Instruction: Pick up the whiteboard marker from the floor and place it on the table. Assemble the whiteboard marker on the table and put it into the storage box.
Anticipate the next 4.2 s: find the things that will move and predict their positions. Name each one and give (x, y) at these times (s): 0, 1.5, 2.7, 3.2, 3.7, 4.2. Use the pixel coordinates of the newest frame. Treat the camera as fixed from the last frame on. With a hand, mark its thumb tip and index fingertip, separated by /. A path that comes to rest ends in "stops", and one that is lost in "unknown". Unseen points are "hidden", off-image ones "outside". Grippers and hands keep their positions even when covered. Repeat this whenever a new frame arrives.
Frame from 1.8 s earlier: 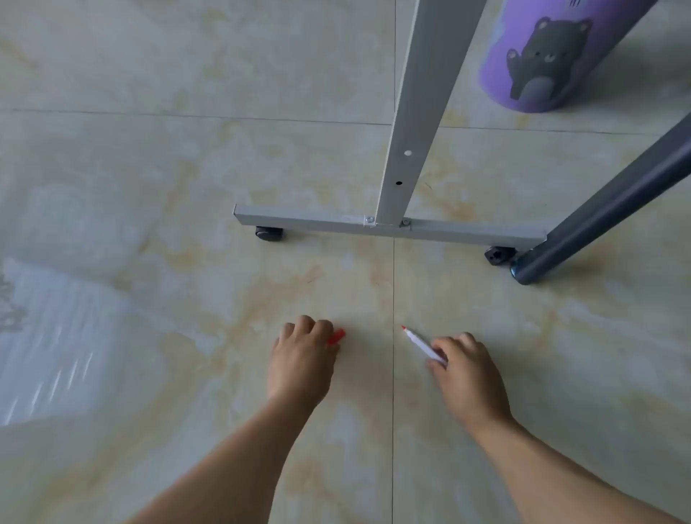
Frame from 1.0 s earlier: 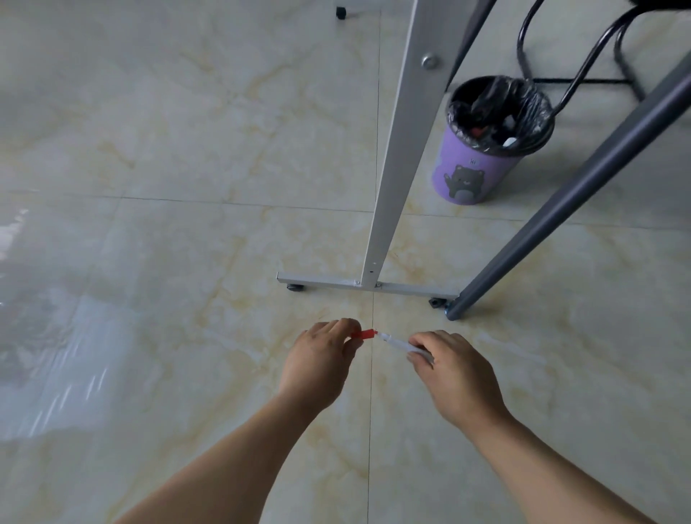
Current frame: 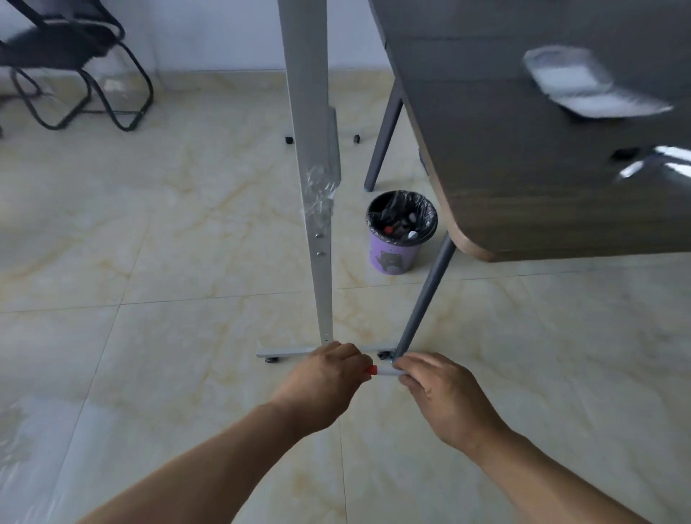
white marker with red tip: (393, 371) outside outside stops
red marker cap: (373, 370) (677, 209) (665, 206) stops
all-white marker: hidden outside outside outside (683, 168) (683, 170)
white marker cap: hidden (675, 148) (647, 163) (666, 167) (650, 172) (652, 173)
left hand: (367, 372)/(367, 371) outside/(679, 199) (645, 153)/(630, 162) (667, 155)/(653, 162) (652, 160)/(638, 168) (655, 160)/(639, 168)
right hand: (404, 383)/(396, 370) outside outside outside outside/(689, 171) outside/(690, 172)

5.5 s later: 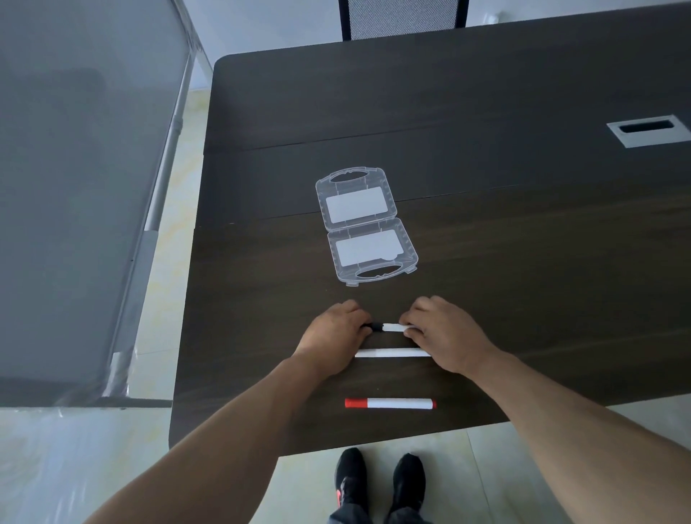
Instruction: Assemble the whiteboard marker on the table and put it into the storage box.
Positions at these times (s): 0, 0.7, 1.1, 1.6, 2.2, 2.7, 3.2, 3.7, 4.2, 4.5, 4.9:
all-white marker: (397, 352) (397, 352) (397, 352) (397, 352) (397, 352) (397, 352) (397, 352) (397, 352) (397, 352) (402, 356) (395, 328)
white marker cap: (365, 353) (365, 353) (365, 353) (365, 353) (365, 353) (365, 353) (365, 353) (365, 353) (365, 353) (369, 353) (373, 330)
white marker with black tip: (399, 327) (397, 326) (382, 271) (359, 221) (359, 228) (359, 228) (360, 229) (374, 224) stops
black marker cap: (375, 326) (375, 327) (362, 271) (345, 225) (346, 232) stops
left hand: (369, 322)/(372, 316) (373, 327)/(370, 322) (359, 272)/(359, 266) (345, 222)/(346, 219) (344, 233)/(342, 234) (344, 234)/(342, 231) (340, 241)/(339, 236) (345, 228)/(343, 234) (343, 268)/(341, 267) (364, 367)/(361, 354) (365, 334)/(367, 325)
right hand: (404, 326)/(394, 316) (402, 326)/(391, 314) (396, 276)/(385, 263) (368, 229)/(362, 219) (373, 236)/(363, 222) (367, 226)/(364, 224) (369, 230)/(364, 224) (419, 189)/(407, 181) (418, 268)/(414, 265) (410, 373)/(400, 351) (415, 331)/(407, 320)

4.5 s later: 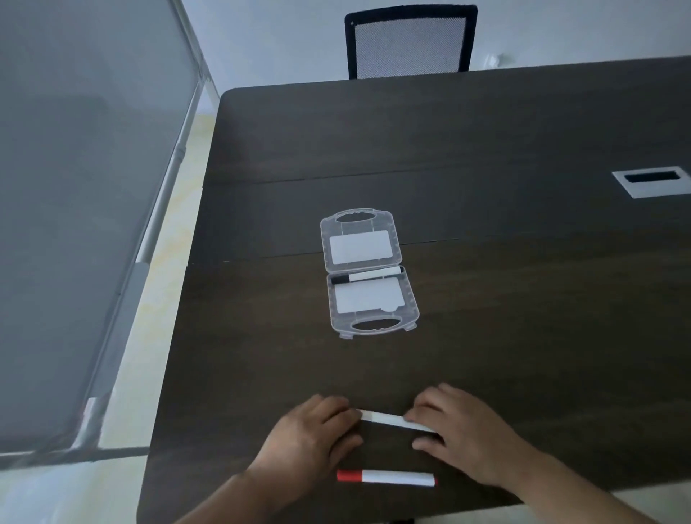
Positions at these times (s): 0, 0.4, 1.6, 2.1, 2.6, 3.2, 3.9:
white marker with red tip: (396, 478) (396, 478) (396, 478) (396, 478) (396, 478) (396, 478) (391, 396)
red marker cap: (349, 475) (349, 475) (349, 475) (349, 475) (349, 475) (349, 475) (359, 396)
all-white marker: (402, 422) (395, 391) (366, 282) (366, 281) (367, 279) (373, 280) (373, 280)
white marker cap: (366, 416) (371, 392) (350, 284) (350, 283) (348, 282) stops
left hand: (360, 436)/(358, 419) (362, 399)/(365, 388) (339, 292)/(342, 284) (337, 293)/(344, 284) (337, 289)/(340, 281) (338, 454)/(334, 440) (344, 402)/(353, 395)
right hand: (411, 446)/(400, 417) (418, 397)/(409, 384) (383, 281)/(381, 280) (382, 280)/(379, 279) (383, 278)/(377, 276) (414, 450)/(413, 425) (415, 408)/(409, 396)

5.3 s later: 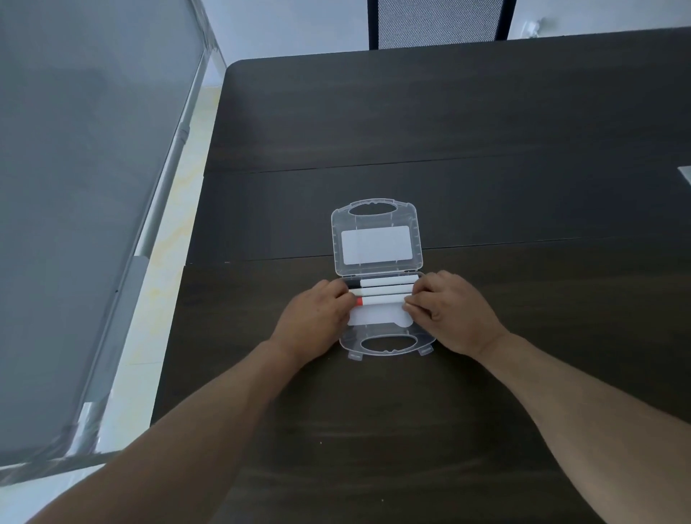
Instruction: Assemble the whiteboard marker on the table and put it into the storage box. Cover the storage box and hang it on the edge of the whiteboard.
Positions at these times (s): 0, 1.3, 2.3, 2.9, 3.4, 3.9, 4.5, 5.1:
clear plastic storage box: (380, 277) (384, 276) (390, 322) stops
left hand: (345, 311)/(346, 308) (349, 203)/(339, 197) (348, 309)/(353, 281) (338, 383)/(362, 341) (357, 387)/(360, 340) (360, 379)/(360, 344) (364, 371)/(363, 345) (365, 373)/(336, 327)
right hand: (407, 305)/(411, 306) (434, 325)/(434, 331) (446, 325)/(428, 333) (440, 383)/(427, 316) (433, 369)/(418, 326) (434, 365)/(420, 330) (432, 361)/(418, 328) (416, 367)/(427, 305)

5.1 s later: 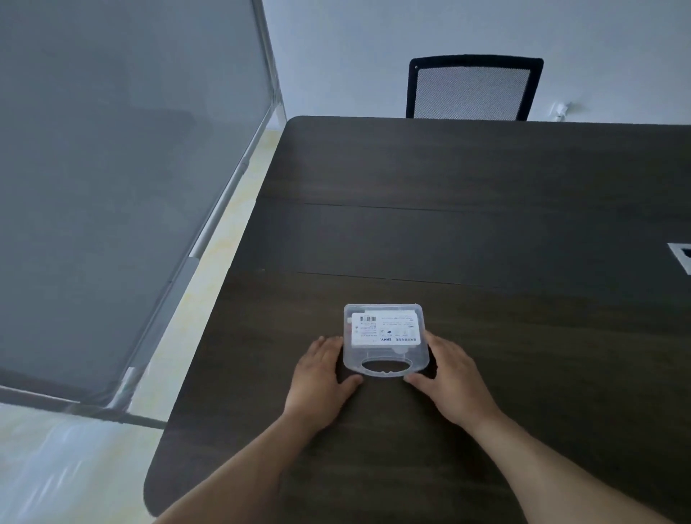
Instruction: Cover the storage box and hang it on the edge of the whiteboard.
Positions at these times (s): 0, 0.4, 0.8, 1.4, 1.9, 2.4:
clear plastic storage box: (385, 338) (320, 295) (174, 259) (100, 313) (116, 324) (120, 324)
left hand: (360, 373)/(342, 332) (301, 325)/(288, 306) (149, 309)/(158, 294) (105, 369)/(97, 340) (120, 367)/(102, 343) (126, 364)/(105, 350)
right hand: (403, 374)/(419, 324) (343, 305)/(349, 274) (188, 236)/(198, 231) (105, 277)/(118, 283) (122, 291)/(132, 294) (119, 291)/(128, 295)

